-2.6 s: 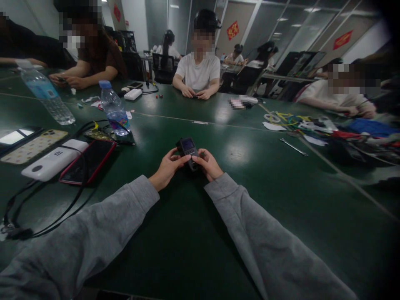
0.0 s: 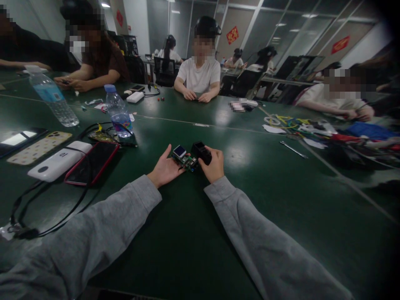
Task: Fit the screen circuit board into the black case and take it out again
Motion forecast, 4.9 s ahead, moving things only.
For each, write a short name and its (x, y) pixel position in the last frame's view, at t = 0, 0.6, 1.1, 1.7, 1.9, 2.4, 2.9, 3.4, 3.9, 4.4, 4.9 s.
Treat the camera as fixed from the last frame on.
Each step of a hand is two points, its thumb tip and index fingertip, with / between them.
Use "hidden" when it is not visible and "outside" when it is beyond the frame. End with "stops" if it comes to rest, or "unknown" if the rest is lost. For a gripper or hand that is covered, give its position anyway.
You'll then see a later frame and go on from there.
black plastic case: (201, 153) (201, 153) (200, 154) (201, 154) (208, 143) (185, 158) (186, 159) (190, 157) (191, 158) (191, 159) (186, 160)
left hand: (172, 145)/(187, 151) (170, 147)/(187, 151) (175, 151)/(185, 150) (173, 150)/(184, 149) (173, 148)/(185, 149) (171, 144)/(183, 151) (184, 153)/(186, 150) (190, 162)/(185, 148) (193, 163)/(184, 147) (179, 146)/(186, 149) (176, 147)/(184, 148)
right hand: (201, 159)/(205, 147) (202, 159)/(204, 148) (202, 159)/(204, 148) (204, 156)/(207, 145) (207, 153)/(215, 140) (188, 167)/(186, 152) (190, 160)/(194, 155) (195, 157)/(201, 155) (196, 156)/(203, 156) (195, 157)/(201, 156) (190, 159)/(192, 155)

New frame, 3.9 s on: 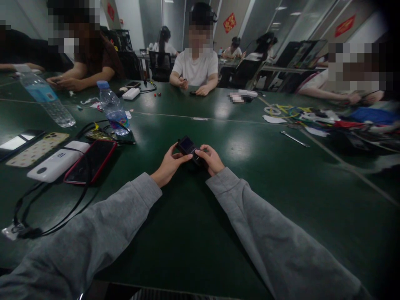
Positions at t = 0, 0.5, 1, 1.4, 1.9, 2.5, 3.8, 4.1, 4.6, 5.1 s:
black plastic case: (189, 152) (190, 153) (184, 154) (184, 153) (183, 154) (205, 140) (205, 143) (192, 148) (185, 155) (186, 158)
left hand: (191, 157)/(182, 142) (177, 141)/(184, 144) (174, 142)/(183, 142) (173, 144)/(181, 145) (170, 142)/(179, 145) (170, 141)/(182, 144) (170, 142)/(182, 144) (169, 141)/(181, 145) (177, 143)/(183, 146) (179, 146)/(185, 143)
right hand: (195, 150)/(201, 150) (194, 151)/(199, 150) (189, 153)/(191, 150) (187, 155)/(190, 146) (183, 162)/(185, 145) (204, 146)/(213, 131) (204, 146)/(208, 135) (193, 154)/(196, 138) (185, 160)/(185, 146) (188, 157)/(189, 150)

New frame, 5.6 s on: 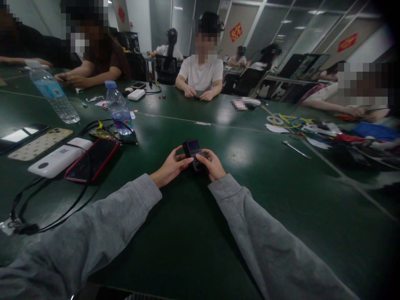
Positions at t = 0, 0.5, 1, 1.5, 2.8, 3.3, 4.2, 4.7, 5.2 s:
black plastic case: (194, 154) (193, 156) (194, 155) (187, 158) (203, 150) (202, 153) (191, 154) (188, 157) (186, 157)
left hand: (192, 159)/(185, 146) (192, 161)/(183, 145) (185, 149)/(186, 146) (176, 147)/(183, 150) (176, 145)/(184, 148) (175, 144)/(184, 149) (173, 145)/(182, 150) (181, 148)/(185, 151) (177, 144)/(182, 149)
right hand: (196, 155)/(201, 152) (196, 157)/(202, 155) (196, 153)/(197, 151) (191, 157)/(190, 154) (201, 155)/(207, 144) (201, 156)/(206, 147) (192, 161)/(196, 146) (190, 162)/(189, 151) (189, 165)/(192, 148)

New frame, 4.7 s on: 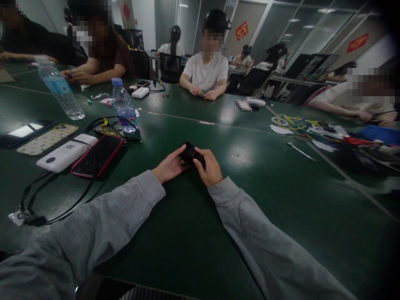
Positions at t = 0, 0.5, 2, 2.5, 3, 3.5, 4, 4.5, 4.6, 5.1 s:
left hand: (185, 146)/(189, 149) (182, 142)/(186, 147) (186, 148)/(188, 148) (185, 150)/(188, 151) (195, 158)/(192, 146) (198, 158)/(189, 145) (198, 160)/(192, 149) (199, 161)/(194, 152) (199, 161)/(194, 152) (182, 144)/(193, 154)
right hand: (194, 161)/(194, 150) (193, 163)/(197, 147) (199, 155)/(197, 149) (196, 159)/(197, 152) (202, 155)/(205, 151) (201, 156)/(207, 152) (202, 156)/(209, 154) (202, 156)/(209, 156) (203, 156)/(208, 155) (198, 159)/(202, 156)

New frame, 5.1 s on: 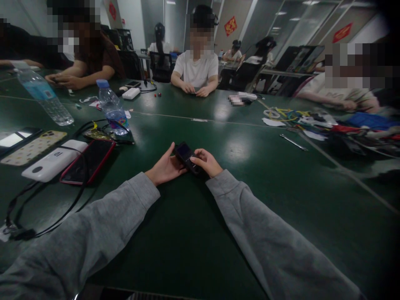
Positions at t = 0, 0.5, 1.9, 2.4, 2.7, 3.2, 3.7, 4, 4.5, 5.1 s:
black plastic case: (188, 157) (186, 156) (203, 147) (202, 148) (204, 145) (188, 151) (185, 153) (184, 155) (184, 156) (188, 153)
left hand: (174, 143)/(186, 153) (173, 144)/(182, 151) (173, 142)/(185, 148) (171, 143)/(185, 148) (171, 142)/(186, 148) (167, 140)/(183, 150) (176, 144)/(182, 147) (179, 147)/(183, 148) (182, 147)/(186, 149) (190, 157)/(184, 148)
right hand: (190, 158)/(195, 155) (190, 155)/(191, 151) (202, 151)/(209, 141) (201, 154)/(207, 142) (203, 150)/(211, 139) (189, 160)/(193, 143) (185, 162)/(188, 145) (183, 163)/(187, 147) (188, 159)/(190, 151) (193, 153)/(195, 148)

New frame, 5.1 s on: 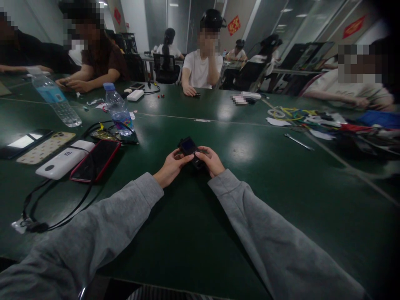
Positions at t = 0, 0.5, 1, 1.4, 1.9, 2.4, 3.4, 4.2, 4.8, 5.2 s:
black plastic case: (191, 153) (191, 156) (188, 155) (186, 155) (187, 155) (188, 155) (203, 146) (207, 146) (190, 151) (189, 153)
left hand: (192, 157)/(187, 148) (176, 142)/(187, 150) (176, 145)/(185, 150) (176, 145)/(183, 149) (174, 145)/(183, 149) (174, 149)/(181, 149) (171, 144)/(186, 147) (172, 143)/(187, 147) (173, 141)/(187, 149) (179, 143)/(187, 148)
right hand: (195, 153)/(197, 148) (195, 153)/(193, 150) (193, 154)/(191, 150) (185, 164)/(189, 148) (185, 163)/(188, 148) (186, 163)/(189, 148) (201, 151)/(208, 141) (206, 150)/(213, 138) (190, 159)/(194, 142) (188, 161)/(192, 144)

